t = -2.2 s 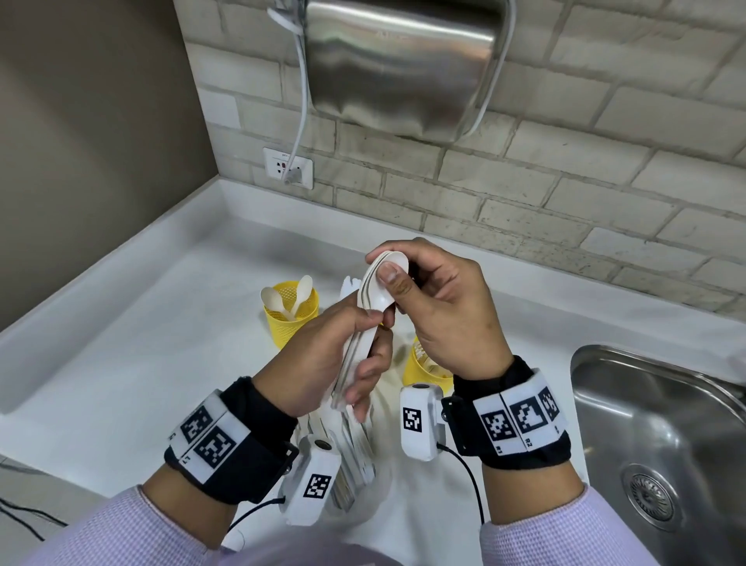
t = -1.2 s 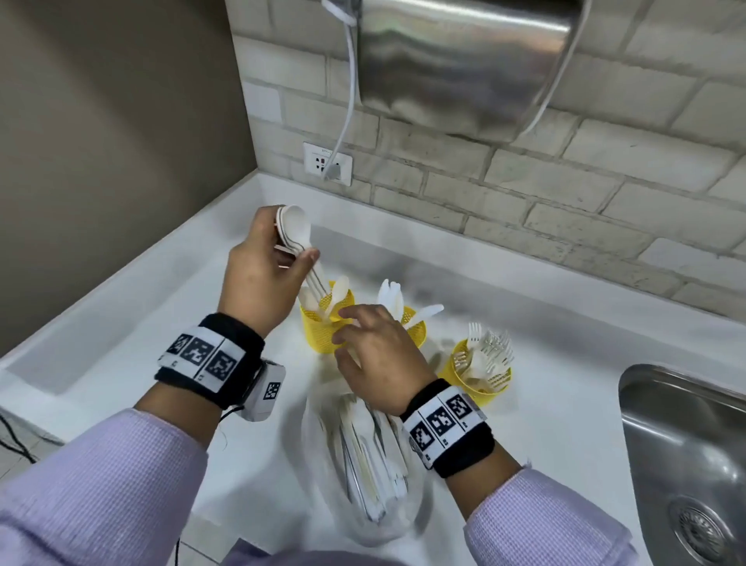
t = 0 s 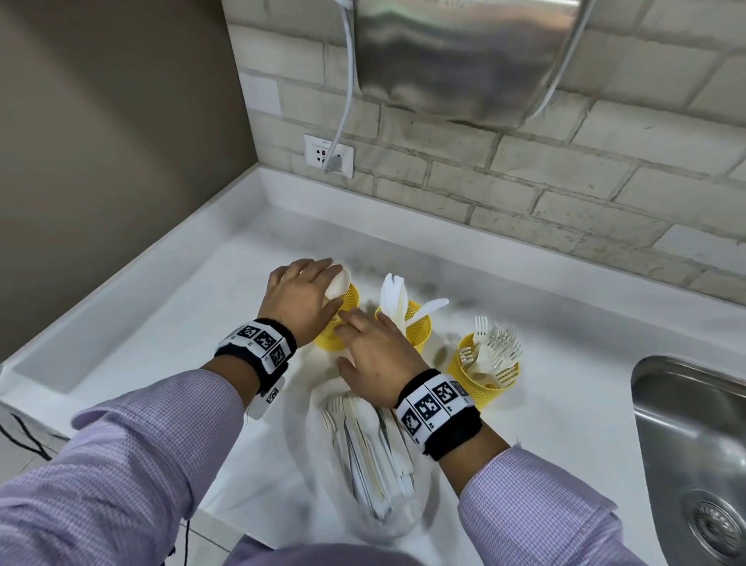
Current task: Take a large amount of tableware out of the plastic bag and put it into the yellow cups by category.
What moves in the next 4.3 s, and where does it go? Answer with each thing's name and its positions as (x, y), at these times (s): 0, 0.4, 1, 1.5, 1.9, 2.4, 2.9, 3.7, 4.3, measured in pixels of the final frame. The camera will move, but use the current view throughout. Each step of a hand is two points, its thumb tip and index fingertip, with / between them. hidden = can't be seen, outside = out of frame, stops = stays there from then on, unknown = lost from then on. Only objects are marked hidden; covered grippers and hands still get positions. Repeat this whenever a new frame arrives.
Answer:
clear plastic bag of cutlery: (368, 459) (368, 459) (368, 459) (368, 459) (373, 457) (364, 448) (353, 445) (335, 436) (326, 434)
left hand: (343, 300)/(337, 266) (345, 322)/(341, 305) (329, 328)/(344, 320) (337, 323)/(344, 308) (366, 474)/(366, 475) (328, 492)/(293, 496) (333, 508)/(305, 498) (320, 447)/(288, 454) (317, 441)/(284, 452)
right hand: (339, 357)/(335, 327) (393, 363)/(393, 345) (405, 355)/(393, 340) (393, 343)/(387, 333) (404, 424)/(393, 419) (398, 467)/(399, 482) (374, 454)/(397, 432) (343, 443)/(380, 417) (328, 446)/(367, 418)

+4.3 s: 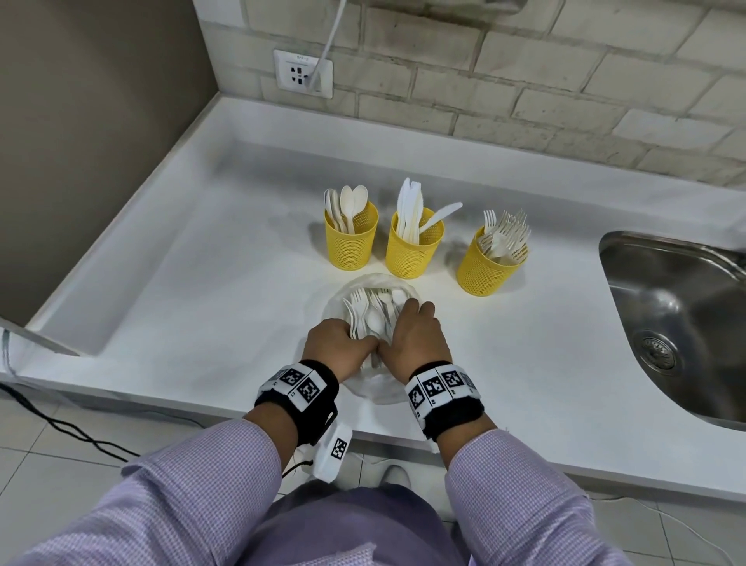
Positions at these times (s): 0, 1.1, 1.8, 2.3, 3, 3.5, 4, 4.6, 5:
bunch of mixed white plastic cutlery: (362, 324) (360, 325) (361, 326) (358, 328) (355, 323) (340, 317) (339, 319) (353, 313) (350, 313)
left hand: (371, 340)/(350, 351) (370, 347)/(354, 353) (371, 350)/(353, 354) (371, 349)/(376, 338) (374, 330)/(376, 320) (356, 309)/(350, 311) (357, 313)/(347, 315) (367, 296)/(379, 294) (360, 293)/(374, 293)
right hand: (380, 343)/(407, 315) (390, 335)/(401, 309) (389, 327)/(399, 307) (374, 329)/(386, 331) (388, 313)/(389, 324) (402, 331)/(408, 311) (393, 321)/(398, 317) (386, 309)/(373, 308) (385, 309)/(375, 308)

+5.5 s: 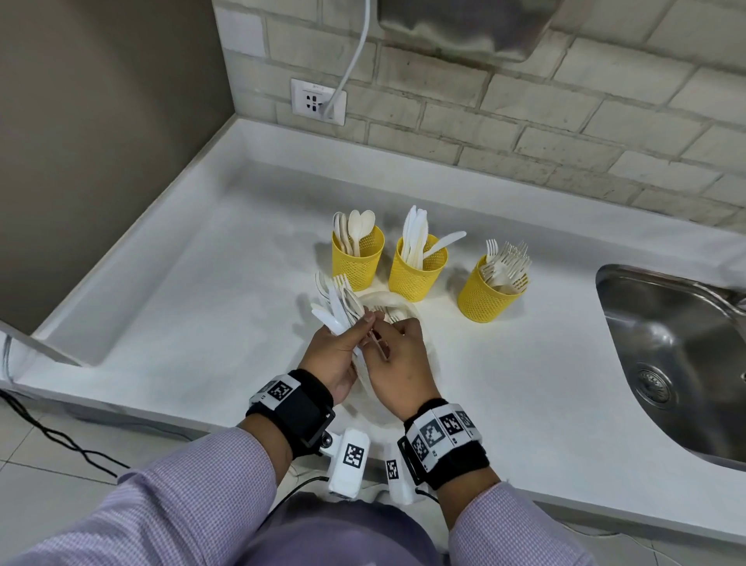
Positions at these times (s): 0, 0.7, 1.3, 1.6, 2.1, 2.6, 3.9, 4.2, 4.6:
bunch of mixed white plastic cutlery: (346, 321) (381, 296) (402, 278) (412, 295) (424, 283) (455, 245) (446, 225) (426, 222) (413, 207)
bunch of white plastic forks: hidden hidden hidden hidden hidden hidden (507, 192) (484, 185) (614, 76)
left hand: (371, 316)/(378, 313) (412, 310)/(405, 293) (428, 294)/(418, 268) (442, 318)/(432, 284) (408, 286)/(434, 245) (468, 257)/(477, 227) (458, 258)/(458, 248) (457, 252)/(439, 257) (442, 239)/(426, 248)
right hand: (367, 339)/(362, 320) (366, 346)/(369, 315) (411, 294)/(382, 274) (409, 278)/(389, 269) (447, 268)/(441, 245) (526, 254)/(539, 208) (513, 192)/(513, 175) (498, 166)/(499, 158) (682, 25)/(670, 25)

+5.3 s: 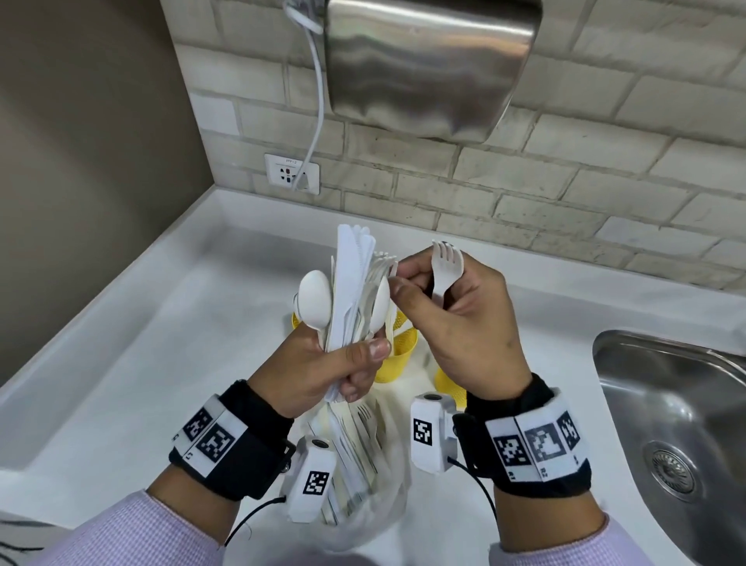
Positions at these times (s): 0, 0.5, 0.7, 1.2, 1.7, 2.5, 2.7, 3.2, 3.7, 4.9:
bunch of mixed white plastic cutlery: (349, 310) (351, 311) (353, 310) (360, 314) (353, 314) (343, 307) (346, 307) (352, 309) (369, 315) (344, 307)
bunch of white plastic forks: (443, 278) (431, 275) (434, 271) (429, 247) (455, 244) (444, 265) (442, 264) (443, 256) (508, 242) (456, 266)
left hand: (388, 344)/(369, 359) (384, 344)/(383, 347) (385, 343)/(382, 345) (392, 350)/(404, 342) (387, 353)/(403, 343) (382, 343)/(380, 348) (385, 345)/(387, 347) (386, 346)/(376, 358) (396, 359)/(386, 366) (369, 337)/(376, 358)
right hand: (392, 280)/(397, 280) (393, 269)/(402, 287) (399, 266)/(398, 281) (424, 242)/(401, 253) (466, 208)/(444, 242) (396, 263)/(392, 258) (399, 260)/(396, 261) (403, 248)/(411, 248) (519, 206)/(499, 205) (390, 266)/(393, 261)

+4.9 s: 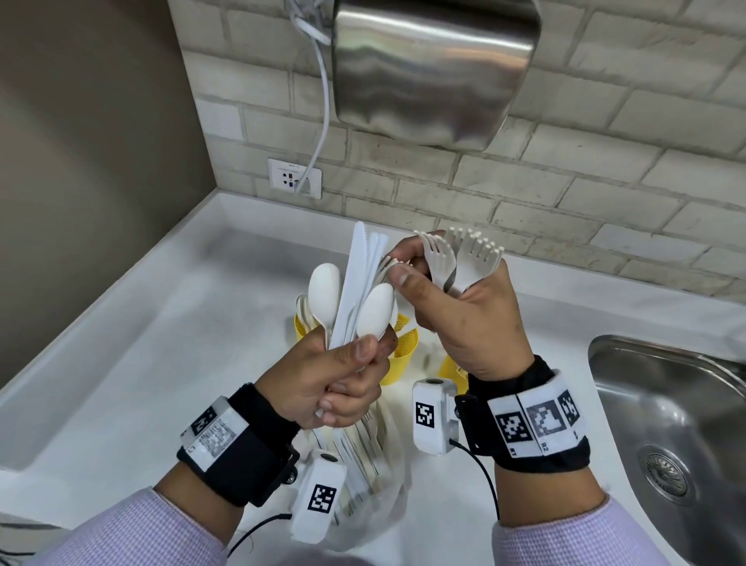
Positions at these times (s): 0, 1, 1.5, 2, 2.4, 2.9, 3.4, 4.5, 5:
bunch of mixed white plastic cutlery: (353, 307) (365, 309) (368, 310) (382, 315) (383, 315) (375, 312) (358, 325) (342, 318) (353, 306)
bunch of white plastic forks: (460, 268) (490, 263) (484, 261) (475, 268) (535, 268) (485, 284) (441, 279) (529, 243) (460, 271)
left hand: (378, 335)/(383, 356) (380, 337)/(394, 364) (389, 330)/(414, 349) (401, 341)/(409, 362) (407, 342)/(382, 366) (381, 326)/(359, 314) (342, 348)/(334, 320) (333, 334)/(323, 325) (379, 327)/(373, 350)
right hand: (397, 268)/(401, 263) (444, 230)/(449, 226) (443, 235)/(453, 263) (445, 237)/(433, 271) (541, 213)/(523, 243) (436, 275)/(441, 292) (403, 280)/(420, 311) (485, 225)/(484, 234) (420, 258)/(416, 262)

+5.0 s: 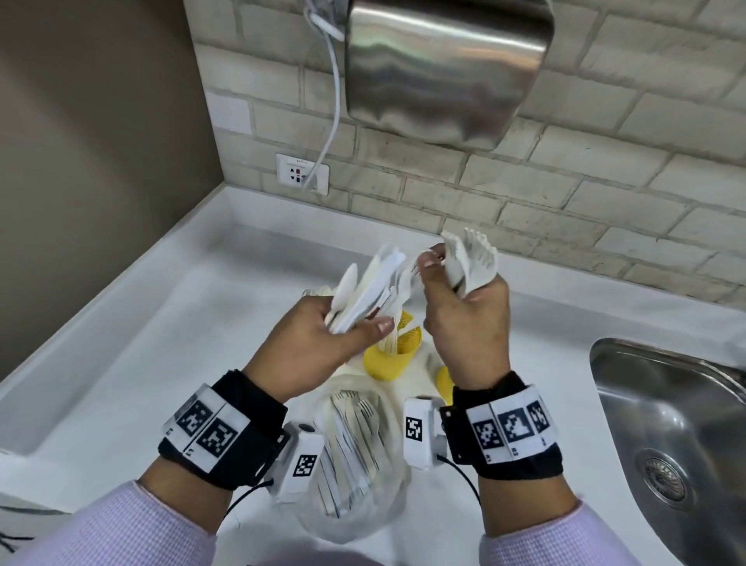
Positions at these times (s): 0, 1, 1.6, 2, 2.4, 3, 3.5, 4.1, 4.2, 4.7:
bunch of mixed white plastic cutlery: (361, 300) (370, 305) (330, 359) (339, 371) (379, 365) (394, 356) (401, 346) (408, 339) (409, 337) (417, 328)
bunch of white plastic forks: (469, 268) (432, 303) (450, 322) (446, 350) (532, 348) (508, 327) (502, 336) (478, 327) hidden hidden
left hand: (386, 322)/(380, 345) (403, 326)/(381, 355) (367, 347)/(381, 365) (377, 363)/(394, 367) (409, 358)/(427, 363) (423, 356)/(439, 366) (428, 350)/(444, 360) (434, 341)/(450, 354) (435, 338)/(453, 348) (447, 332)/(452, 362)
right hand: (429, 254)/(424, 258) (416, 267)/(407, 289) (395, 288)/(414, 313) (393, 316)/(399, 358) (513, 320)/(494, 347) (486, 310)/(487, 318) (475, 321)/(507, 314) (486, 332)/(471, 312) (472, 334)/(462, 319) (458, 309)/(442, 297)

